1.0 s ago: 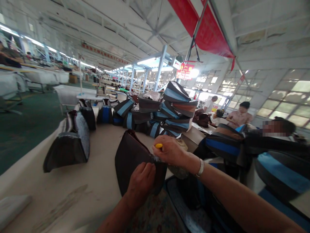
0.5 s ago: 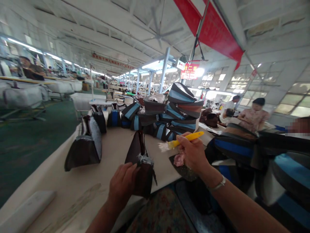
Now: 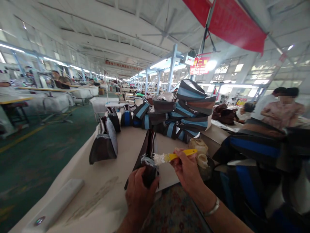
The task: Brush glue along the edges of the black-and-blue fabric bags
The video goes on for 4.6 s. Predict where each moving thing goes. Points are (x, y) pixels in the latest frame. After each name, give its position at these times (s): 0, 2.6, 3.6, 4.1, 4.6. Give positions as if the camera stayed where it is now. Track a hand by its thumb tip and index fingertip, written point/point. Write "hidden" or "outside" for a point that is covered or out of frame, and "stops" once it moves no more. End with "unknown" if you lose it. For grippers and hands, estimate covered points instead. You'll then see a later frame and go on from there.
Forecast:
black-and-blue fabric bag with white side panel: (144, 162) hidden (155, 154) (156, 156) (155, 157)
yellow-handled glue brush: (175, 155) (223, 159) (189, 147) (195, 150) (190, 151)
right hand: (176, 149)/(179, 154) (225, 152)/(223, 160) (185, 142)/(187, 147) (189, 143)/(190, 148) (186, 145)/(187, 150)

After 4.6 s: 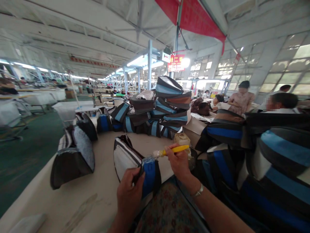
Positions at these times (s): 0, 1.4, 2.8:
black-and-blue fabric bag with white side panel: (136, 165) (124, 170) (128, 179)
yellow-handled glue brush: (171, 151) (168, 149) (143, 161)
left hand: (142, 172)/(142, 169) (111, 179)/(109, 179) (125, 172)/(127, 166)
right hand: (166, 146)/(168, 151) (162, 147)/(163, 149) (136, 157)/(136, 159)

